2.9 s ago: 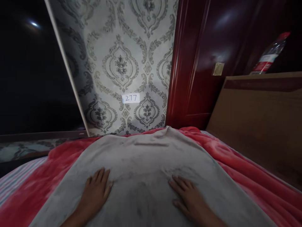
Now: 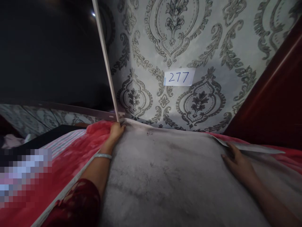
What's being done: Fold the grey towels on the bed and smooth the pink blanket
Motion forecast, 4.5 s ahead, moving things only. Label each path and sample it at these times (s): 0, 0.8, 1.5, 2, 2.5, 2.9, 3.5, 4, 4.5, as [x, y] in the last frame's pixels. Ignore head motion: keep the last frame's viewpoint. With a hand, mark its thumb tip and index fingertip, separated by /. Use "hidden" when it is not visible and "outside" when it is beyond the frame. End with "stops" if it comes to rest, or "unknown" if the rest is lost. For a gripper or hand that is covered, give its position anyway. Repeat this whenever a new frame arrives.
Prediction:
grey towel: [170, 186] [166, 186] [166, 178] [164, 172] [165, 172] [165, 172] [163, 173] [163, 173] [166, 178]
left hand: [124, 125]/[123, 118] [125, 128]/[123, 124] [144, 135]/[144, 128] [144, 134]/[144, 127] [143, 134]/[144, 127] [144, 134]/[144, 127] [142, 132]/[141, 125] [141, 130]/[139, 125] [136, 128]/[130, 126]
right hand: [222, 152]/[225, 142] [219, 152]/[226, 140] [269, 156]/[270, 148] [278, 152]/[270, 156] [283, 147]/[280, 147] [276, 147]/[279, 139] [251, 150]/[255, 138] [240, 145]/[247, 140] [244, 144]/[247, 142]

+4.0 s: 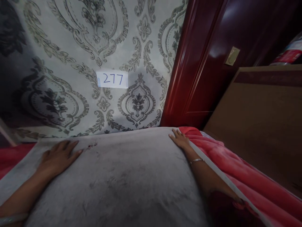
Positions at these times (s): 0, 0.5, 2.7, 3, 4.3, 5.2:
grey towel: [120, 186] [123, 190] [130, 198] stops
left hand: [78, 149]/[75, 142] [67, 148]/[56, 149] unknown
right hand: [169, 134]/[172, 129] [171, 133]/[173, 131] [190, 150]/[189, 143] [190, 152]/[189, 145] [227, 214]/[219, 189] outside

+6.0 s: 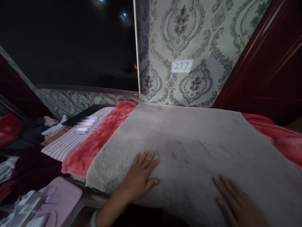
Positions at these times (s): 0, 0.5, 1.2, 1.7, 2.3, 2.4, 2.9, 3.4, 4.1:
left hand: [156, 181]/[159, 161] [128, 150]/[126, 140] [178, 140]/[178, 131] [176, 135]/[176, 129] [170, 132]/[167, 125] [170, 132]/[167, 125] [169, 133]/[167, 126] [168, 134]/[166, 127] [171, 131]/[168, 124]

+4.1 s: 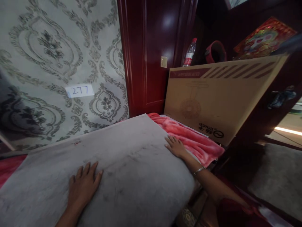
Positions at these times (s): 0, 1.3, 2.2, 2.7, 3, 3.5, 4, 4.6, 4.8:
left hand: [98, 172]/[95, 164] [100, 171]/[97, 163] [19, 202]/[6, 201] [81, 168]/[80, 160] [51, 169]/[46, 164] [43, 167]/[34, 166] [93, 191]/[93, 171] outside [11, 226]/[4, 215]
right hand: [164, 146]/[163, 139] [160, 156]/[158, 146] [135, 164]/[133, 154] [134, 165]/[133, 155] [135, 166]/[133, 155] [135, 165]/[133, 155] [135, 163]/[133, 154] stops

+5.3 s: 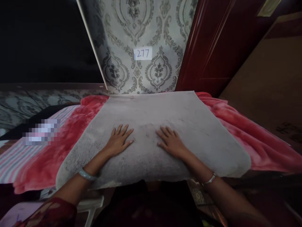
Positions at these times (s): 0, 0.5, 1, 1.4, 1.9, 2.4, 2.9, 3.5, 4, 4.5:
left hand: [132, 141]/[132, 130] [131, 140]/[132, 130] [131, 140]/[132, 130] [131, 141]/[131, 130] [132, 141]/[131, 130] [146, 158]/[149, 141] [120, 142]/[120, 131] [141, 154]/[137, 137] [130, 152]/[134, 141] [102, 143]/[99, 134]
right hand: [159, 140]/[158, 130] [199, 142]/[196, 134] [201, 137]/[202, 130] [142, 147]/[139, 135] [210, 131]/[211, 127] [162, 139]/[160, 131] [162, 140]/[160, 132] [162, 139]/[161, 132] [163, 139]/[161, 132] [102, 149]/[101, 136]

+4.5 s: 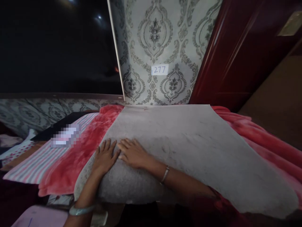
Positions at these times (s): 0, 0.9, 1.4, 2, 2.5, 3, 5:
right hand: [120, 157]/[119, 144] [237, 148]/[239, 143] [190, 135]/[188, 127] [211, 130]/[212, 125] stops

